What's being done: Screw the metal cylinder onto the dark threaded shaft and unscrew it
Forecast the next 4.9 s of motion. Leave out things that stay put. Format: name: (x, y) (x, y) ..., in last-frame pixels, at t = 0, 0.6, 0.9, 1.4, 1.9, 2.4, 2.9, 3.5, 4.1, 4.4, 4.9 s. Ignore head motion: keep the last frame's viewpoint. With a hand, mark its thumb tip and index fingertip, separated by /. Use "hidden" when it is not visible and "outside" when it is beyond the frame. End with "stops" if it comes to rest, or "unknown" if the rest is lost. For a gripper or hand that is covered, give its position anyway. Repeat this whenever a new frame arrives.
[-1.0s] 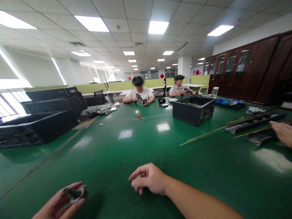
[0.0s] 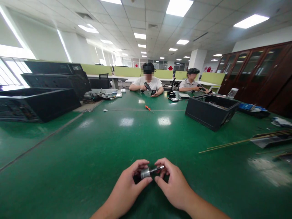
left hand: (150, 179)/(150, 166) (151, 181)/(152, 172) (151, 179)/(152, 172) (151, 180)/(152, 172) (151, 180)/(152, 172) (151, 179)/(152, 171) (151, 179)/(152, 171) (151, 179)/(152, 171) (151, 178)/(152, 170) (151, 178)/(151, 170) (149, 176)/(150, 168)
right hand: (158, 179)/(155, 168) (155, 179)/(152, 175) (156, 179)/(152, 176) (156, 179)/(154, 177) (156, 180)/(154, 177) (156, 179)/(154, 176) stops

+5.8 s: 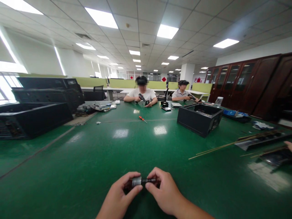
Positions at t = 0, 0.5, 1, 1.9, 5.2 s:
right hand: (149, 186)/(148, 183) (150, 183)/(149, 182) (151, 183)/(151, 181) (153, 174)/(154, 175) (138, 208)/(137, 205)

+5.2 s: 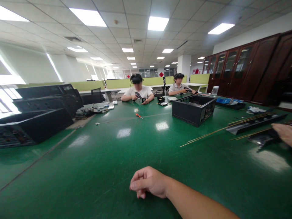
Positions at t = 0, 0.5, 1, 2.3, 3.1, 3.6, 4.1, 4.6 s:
metal cylinder with dark threaded shaft: hidden hidden (115, 180) (139, 175) (139, 176) (139, 175) stops
right hand: (129, 190)/(132, 188) (129, 190)/(132, 188) (144, 175)/(142, 158) (144, 180)/(140, 176) (142, 178)/(142, 176) stops

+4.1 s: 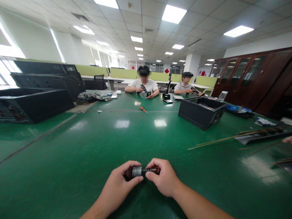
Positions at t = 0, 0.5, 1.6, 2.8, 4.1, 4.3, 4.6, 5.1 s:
metal cylinder with dark threaded shaft: (142, 171) (142, 171) (142, 170) (141, 168) (140, 167) (141, 169) (141, 176) (135, 184)
left hand: (141, 177)/(141, 168) (141, 177)/(141, 168) (141, 175)/(141, 166) (141, 173)/(139, 164) (140, 172)/(138, 163) (140, 174)/(140, 165) (144, 182)/(141, 171) (139, 186)/(137, 172)
right hand: (147, 175)/(147, 173) (146, 174)/(147, 173) (146, 174)/(148, 173) (147, 172)/(148, 171) (147, 170)/(148, 169) (148, 172)/(149, 172) (150, 174)/(151, 176) (150, 178)/(151, 179)

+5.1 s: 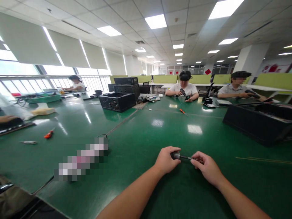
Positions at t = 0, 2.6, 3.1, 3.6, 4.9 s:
metal cylinder with dark threaded shaft: (181, 157) (129, 165) (136, 161) (141, 159) (185, 160)
right hand: (191, 160)/(192, 162) (188, 159)/(184, 156) (187, 160)/(183, 156) (188, 162)/(184, 155) (190, 163)/(190, 163)

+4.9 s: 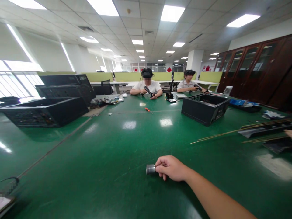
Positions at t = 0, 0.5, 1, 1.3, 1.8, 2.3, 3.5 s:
smartphone with pink wallpaper: (4, 203) (23, 189) (35, 180) (40, 175) (43, 175) (23, 187) (50, 183)

